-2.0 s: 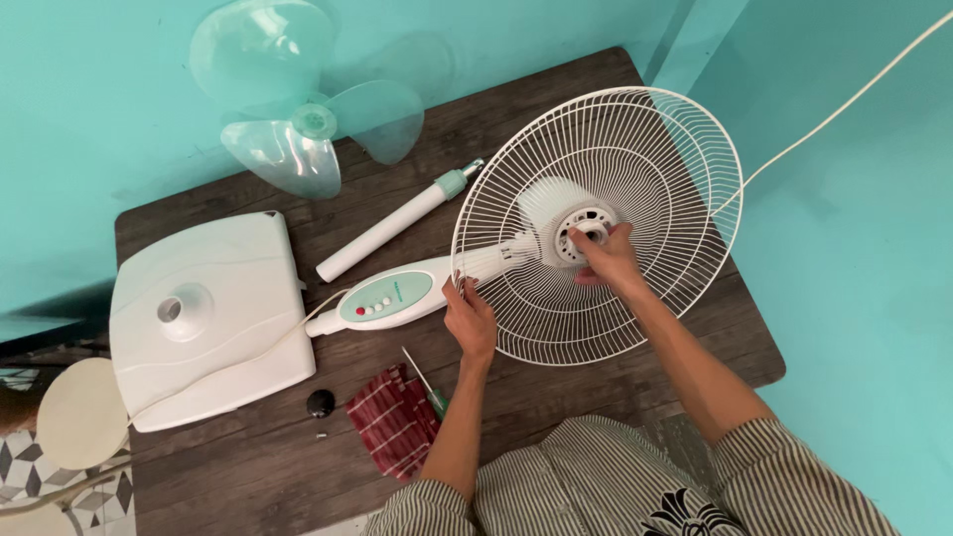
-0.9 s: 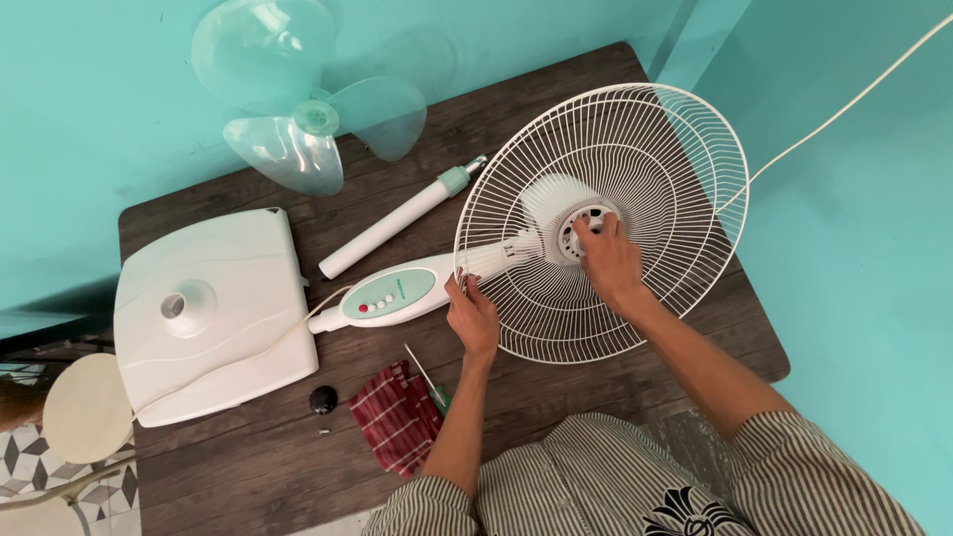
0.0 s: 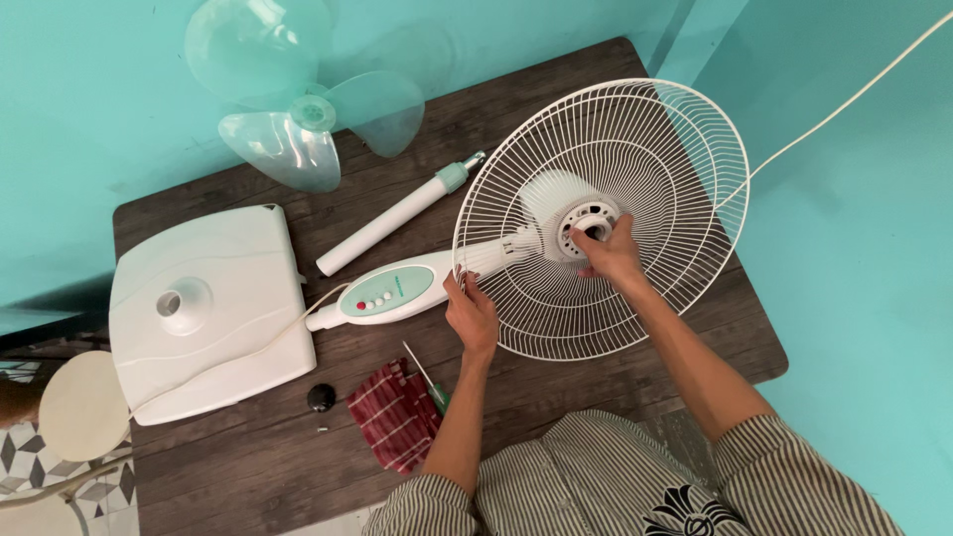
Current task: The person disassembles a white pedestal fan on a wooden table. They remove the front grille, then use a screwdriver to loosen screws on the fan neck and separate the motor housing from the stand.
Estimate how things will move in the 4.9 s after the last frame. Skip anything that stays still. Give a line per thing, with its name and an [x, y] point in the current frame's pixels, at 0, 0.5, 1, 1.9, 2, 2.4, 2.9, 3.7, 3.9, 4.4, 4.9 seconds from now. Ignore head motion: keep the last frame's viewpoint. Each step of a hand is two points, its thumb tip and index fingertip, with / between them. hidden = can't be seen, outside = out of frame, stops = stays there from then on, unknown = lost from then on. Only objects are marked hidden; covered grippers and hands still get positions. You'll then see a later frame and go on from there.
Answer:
right hand: [572, 231]/[606, 220] [573, 251]/[598, 219] [582, 261]/[589, 220] [570, 234]/[606, 220] [574, 240]/[606, 224] [572, 252]/[601, 219] [571, 255]/[606, 211] [574, 242]/[605, 226] [584, 258]/[600, 219] [588, 269]/[598, 227] [591, 273]/[600, 228]

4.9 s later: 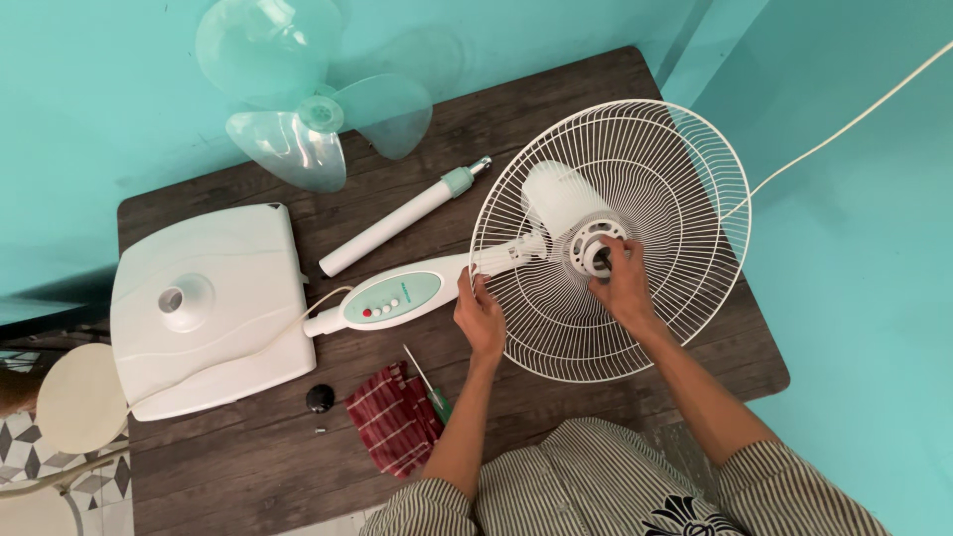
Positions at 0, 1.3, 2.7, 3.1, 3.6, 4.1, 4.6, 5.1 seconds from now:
round white wire fan grille: [609, 240] [606, 236] [608, 238] [605, 237] [607, 249] [610, 265] stops
white plastic ring nut: [602, 258] [599, 258] [602, 259] [608, 264] [611, 272] stops
right hand: [594, 282]/[605, 237] [590, 278]/[604, 233] [587, 277]/[608, 235] [595, 281]/[618, 242] [598, 288]/[622, 249] stops

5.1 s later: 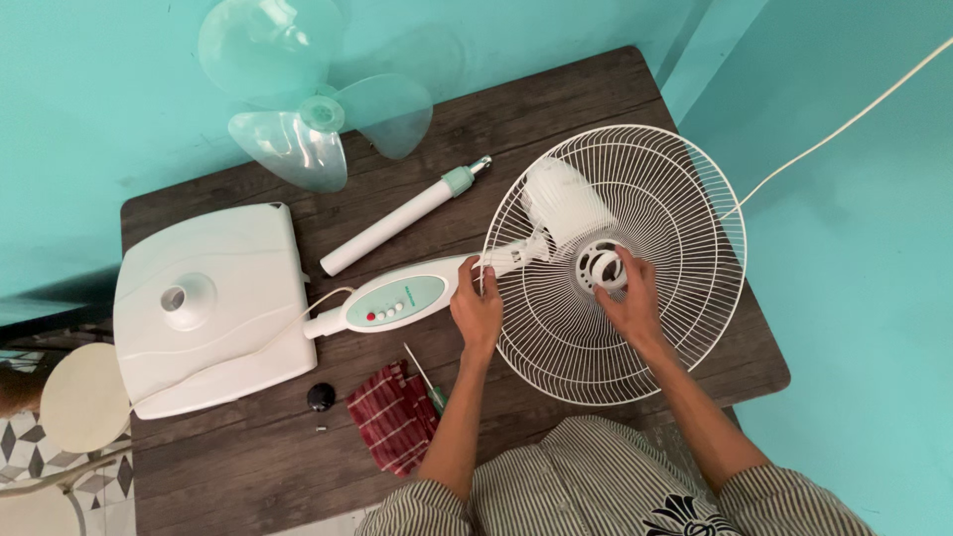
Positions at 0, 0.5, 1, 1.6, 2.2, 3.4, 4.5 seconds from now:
white plastic ring nut: [609, 270] [588, 271] [561, 295] [521, 306] [441, 336] [364, 366] [379, 370]
left hand: [490, 268]/[477, 257] [520, 282]/[510, 264] [540, 312]/[536, 289] [501, 323]/[494, 302] [406, 363]/[400, 344] [320, 399]/[313, 379] [356, 398]/[340, 377]
right hand: [595, 290]/[618, 248] [575, 295]/[610, 246] [554, 325]/[579, 275] [527, 340]/[539, 297] [435, 378]/[437, 338] [338, 407]/[336, 373] [352, 403]/[346, 369]

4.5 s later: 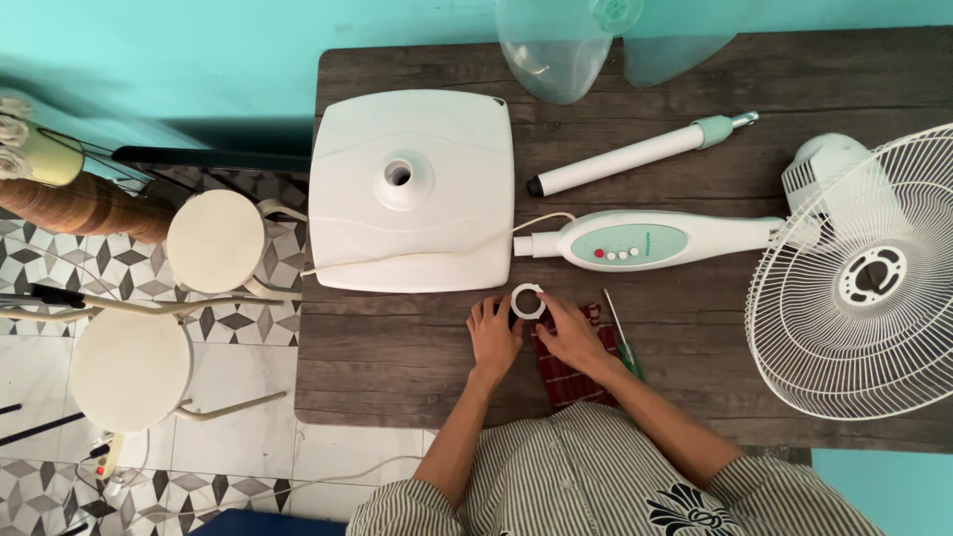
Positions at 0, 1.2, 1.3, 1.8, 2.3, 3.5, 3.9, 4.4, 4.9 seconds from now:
left hand: [519, 322]/[509, 297] [532, 321]/[514, 290] [539, 323]/[520, 292] [575, 332]/[559, 299] [647, 336]/[636, 301] [712, 315]/[710, 284] [718, 285]/[719, 253] [724, 265]/[736, 221] [716, 250]/[717, 216]
right hand: [538, 327]/[539, 292] [587, 326]/[597, 288] [597, 330]/[610, 292] [643, 342]/[663, 304] [709, 351]/[733, 317] [809, 356]/[840, 324] [842, 328]/[876, 300] [909, 328]/outside [925, 358]/outside

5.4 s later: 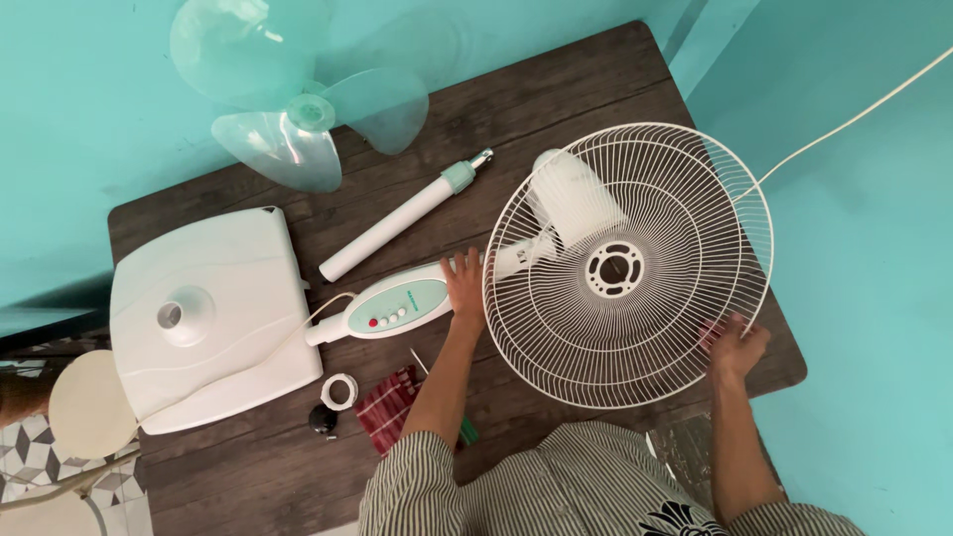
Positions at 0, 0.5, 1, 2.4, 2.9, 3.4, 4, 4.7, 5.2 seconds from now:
round white wire fan grille: [625, 265] [631, 268] [654, 233] [609, 203] [584, 213] [550, 230] [528, 222] [542, 147] [555, 82]
white fan motor with control column: [474, 274] [475, 271] [477, 273] [471, 300] stops
left hand: [490, 273]/[487, 246] [490, 269]/[484, 249] [487, 273]/[489, 247] [436, 309]/[444, 293] [456, 330]/[441, 304] [428, 349]/[411, 319] [400, 345]/[374, 308] [425, 277]/[392, 242] [435, 210]/[406, 181]
right hand: [736, 308]/[744, 314] [750, 307]/[743, 308] [764, 306]/[759, 308] [729, 287]/[718, 281] [715, 293]/[703, 287] [686, 305]/[674, 302] [664, 307]/[654, 301] [666, 239]/[668, 222] [674, 177]/[674, 165]

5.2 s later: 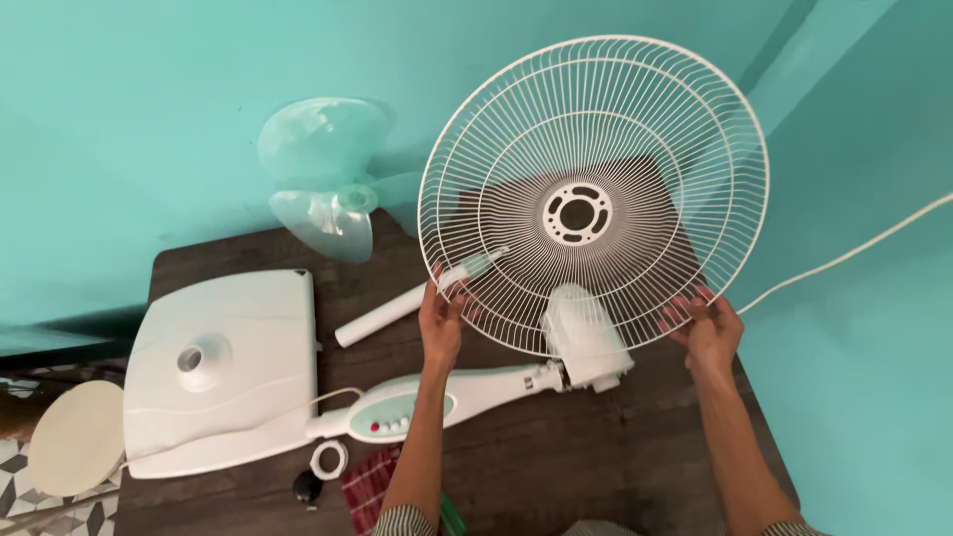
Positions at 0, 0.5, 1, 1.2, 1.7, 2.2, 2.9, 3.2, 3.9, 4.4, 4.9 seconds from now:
round white wire fan grille: [590, 199] [597, 133] [590, 109] [585, 109] [581, 115] [579, 116] [574, 114] [575, 108] stops
left hand: [461, 299]/[438, 267] [466, 237]/[454, 210] [467, 213]/[463, 205] [468, 213]/[464, 205] [471, 215]/[467, 207] [472, 211]/[468, 208] [472, 208]/[466, 211] [473, 211]/[465, 212] [476, 219]/[453, 207] [483, 272]/[468, 260] [495, 364]/[487, 346]
right hand: [695, 302]/[697, 288] [697, 223]/[701, 212] [680, 182]/[686, 170] [673, 174]/[679, 162] [667, 175]/[673, 163] [663, 173]/[668, 162] [651, 179]/[676, 159] [648, 176]/[678, 159] [642, 183]/[682, 165] [593, 264]/[612, 239] [540, 386]/[548, 356]

